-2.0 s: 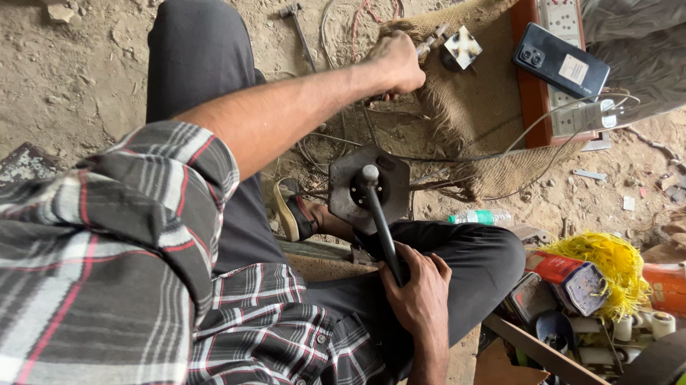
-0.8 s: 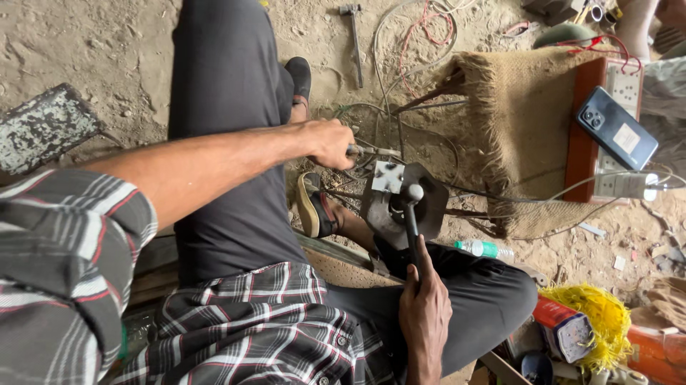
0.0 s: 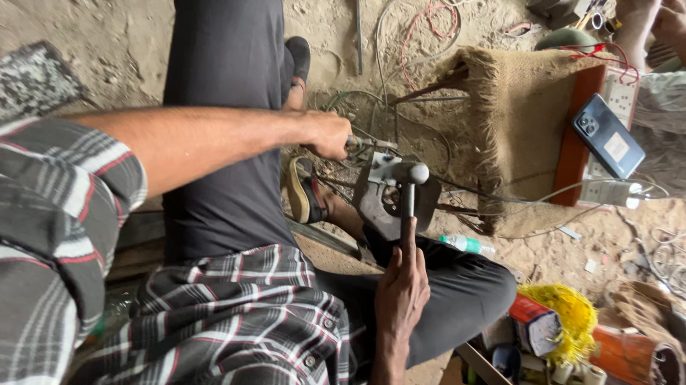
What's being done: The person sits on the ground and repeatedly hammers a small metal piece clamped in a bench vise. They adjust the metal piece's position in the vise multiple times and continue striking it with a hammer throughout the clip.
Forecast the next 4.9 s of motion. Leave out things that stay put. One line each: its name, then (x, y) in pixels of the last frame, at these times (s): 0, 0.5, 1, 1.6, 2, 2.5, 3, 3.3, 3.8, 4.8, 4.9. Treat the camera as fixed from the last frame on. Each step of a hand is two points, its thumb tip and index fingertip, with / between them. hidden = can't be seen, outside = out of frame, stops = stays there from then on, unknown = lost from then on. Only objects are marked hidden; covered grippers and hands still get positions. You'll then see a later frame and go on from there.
ball-peen hammer: (408, 212) (412, 212) (426, 219) (416, 215) (398, 211) (439, 221) (416, 218) (405, 206) (421, 215) (407, 208) (410, 213)
metal pliers: (356, 142) (358, 144) (362, 150) (365, 145) (367, 145) (363, 129) (367, 141) (367, 142) (365, 128) (370, 136) (366, 137)
small square metal piece with ring: (384, 168) (387, 169) (396, 173) (394, 169) (407, 163) (401, 149) (397, 163) (394, 162) (398, 148) (401, 156) (394, 160)
left hand: (337, 156)/(332, 153) (341, 157)/(333, 152) (344, 161)/(335, 157) (351, 154)/(344, 155) (354, 157)/(346, 160) (345, 146)/(336, 149) (349, 150)/(341, 150) (354, 150)/(342, 151) (342, 142)/(337, 144) (345, 144)/(334, 151) (347, 145)/(337, 147)
right hand: (399, 250)/(418, 220) (402, 253)/(420, 220) (413, 247)/(438, 219) (404, 248)/(424, 219) (393, 251)/(408, 216) (420, 252)/(448, 233) (405, 246)/(424, 221) (397, 242)/(414, 210) (408, 246)/(428, 223) (399, 242)/(416, 211) (403, 243)/(422, 216)

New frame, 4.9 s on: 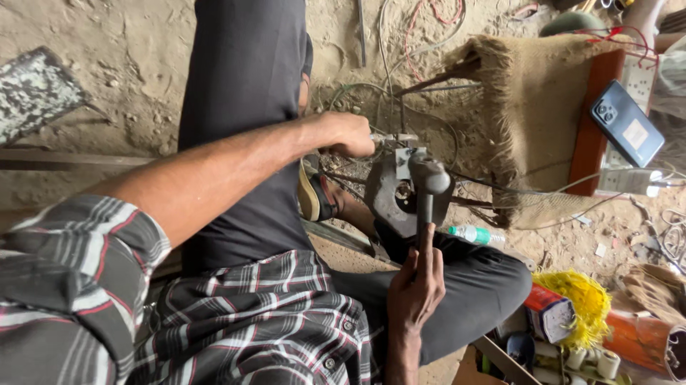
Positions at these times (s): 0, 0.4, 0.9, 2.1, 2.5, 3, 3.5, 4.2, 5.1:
ball-peen hammer: (426, 219) (452, 217) (444, 218) (443, 209) (442, 212) (420, 215) (441, 228) (438, 218) (428, 205)
right hand: (418, 249)/(438, 223) (438, 249)/(463, 226) (431, 244)/(453, 221) (429, 236)/(452, 212) (428, 246)/(451, 221) (411, 252)/(428, 219) (427, 257)/(449, 234) (424, 253)/(449, 226) (421, 237)/(439, 209)

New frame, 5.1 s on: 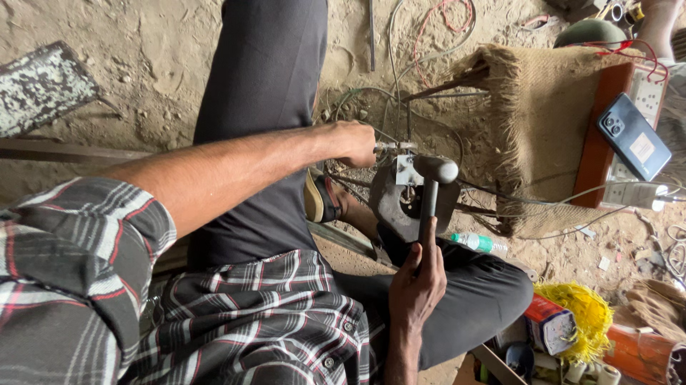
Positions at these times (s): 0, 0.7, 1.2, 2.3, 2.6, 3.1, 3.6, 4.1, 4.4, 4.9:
ball-peen hammer: (429, 212) (431, 236) (427, 239) (418, 242) (440, 244) (459, 232) (432, 216) (447, 222) (447, 225) (437, 202)
metal pliers: (379, 147) (381, 150) (395, 116) (394, 112) (389, 138) (381, 151) (379, 144) (384, 143) (380, 148) (382, 148)
small square metal piece with ring: (407, 169) (411, 175) (430, 133) (434, 123) (424, 162) (411, 179) (409, 169) (414, 169) stops
left hand: (362, 156)/(353, 155) (353, 161)/(352, 160) (379, 124)/(370, 120) (380, 123)/(373, 127) (369, 147)/(365, 151) (360, 160)/(355, 154) (359, 156)/(351, 150) (356, 156)/(350, 153) (360, 161)/(353, 153) (363, 163)/(357, 155)
right hand: (421, 244)/(439, 217) (428, 277)/(443, 243) (422, 281)/(441, 247) (417, 282)/(432, 248) (431, 281)/(453, 254) (445, 261)/(467, 238) (422, 253)/(440, 225) (431, 257)/(454, 230) (432, 259)/(452, 233) (430, 238)/(444, 209)

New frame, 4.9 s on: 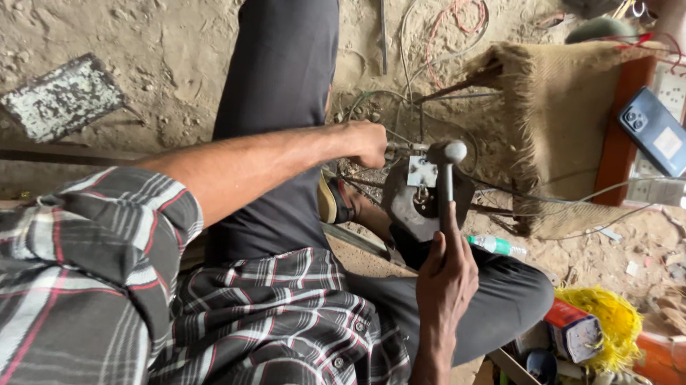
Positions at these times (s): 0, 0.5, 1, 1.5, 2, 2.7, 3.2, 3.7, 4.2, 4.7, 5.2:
ball-peen hammer: (446, 198) (442, 212) (448, 241) (452, 258) (454, 257) (455, 253) (452, 250) (453, 240) (449, 227) (477, 230) (456, 218)
metal pliers: (390, 148) (389, 147) (389, 146) (368, 156) (360, 164) (383, 152) (390, 152) stops
small square metal piece with ring: (422, 171) (416, 172) (423, 170) (431, 137) (425, 146) (421, 175) stops
left hand: (371, 162)/(365, 155) (370, 161)/(366, 155) (369, 164)/(359, 159) (380, 171)/(360, 171) (372, 179)/(353, 181) (371, 179)/(364, 167) (365, 165)/(360, 157) stops
right hand: (440, 233)/(453, 204) (442, 252)/(453, 219) (445, 285)/(460, 250) (444, 295)/(463, 262) (445, 293)/(463, 260) (447, 290)/(463, 256) (446, 287)/(460, 252) (447, 278)/(464, 247) (438, 262)/(460, 229) (458, 263)/(486, 240) (446, 256)/(463, 227)

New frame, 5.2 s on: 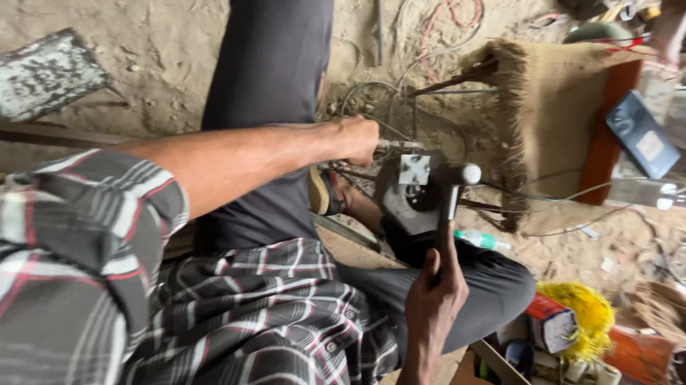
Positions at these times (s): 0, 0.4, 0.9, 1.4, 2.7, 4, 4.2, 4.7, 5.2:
ball-peen hammer: (446, 214) (422, 217) (431, 200) (449, 222) (428, 232) (423, 237) (422, 238) (432, 234) (427, 226)
metal pliers: (383, 143) (384, 149) (386, 143) (383, 137) (339, 121) (379, 14) (369, 69) (337, 99) (346, 115)
small square metal piece with ring: (414, 169) (408, 173) (412, 172) (416, 161) (377, 93) hidden hidden hidden hidden
left hand: (357, 157)/(355, 152) (361, 158)/(359, 150) (362, 158)/(357, 154) (360, 150)/(358, 141) (349, 112)/(340, 121) (363, 61)/(358, 65) (356, 78)/(353, 82) (348, 111)/(344, 110) (367, 112)/(357, 106)
right hand: (434, 252)/(452, 223) (414, 250)/(427, 219) (424, 234)/(440, 200) (430, 255)/(454, 232) (408, 277)/(431, 230) unknown

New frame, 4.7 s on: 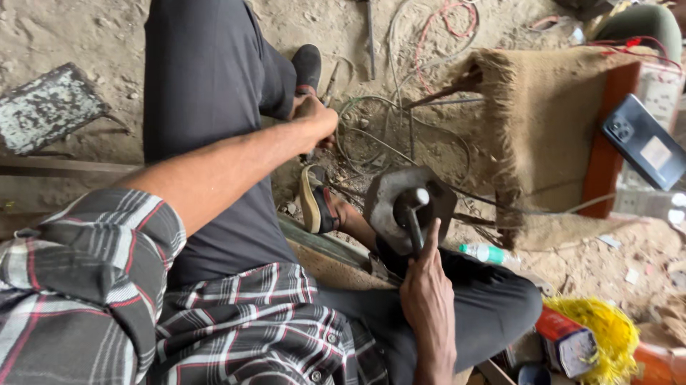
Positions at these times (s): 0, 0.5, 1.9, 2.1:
metal pliers: (322, 109) (331, 124) (360, 110) (379, 136)
left hand: (332, 120)/(330, 119) (351, 120)/(342, 114) (361, 128)/(353, 117) (374, 141)/(366, 137)
right hand: (412, 262)/(443, 220) (403, 243)/(440, 213) (413, 245)/(425, 221) (380, 238)/(385, 192)

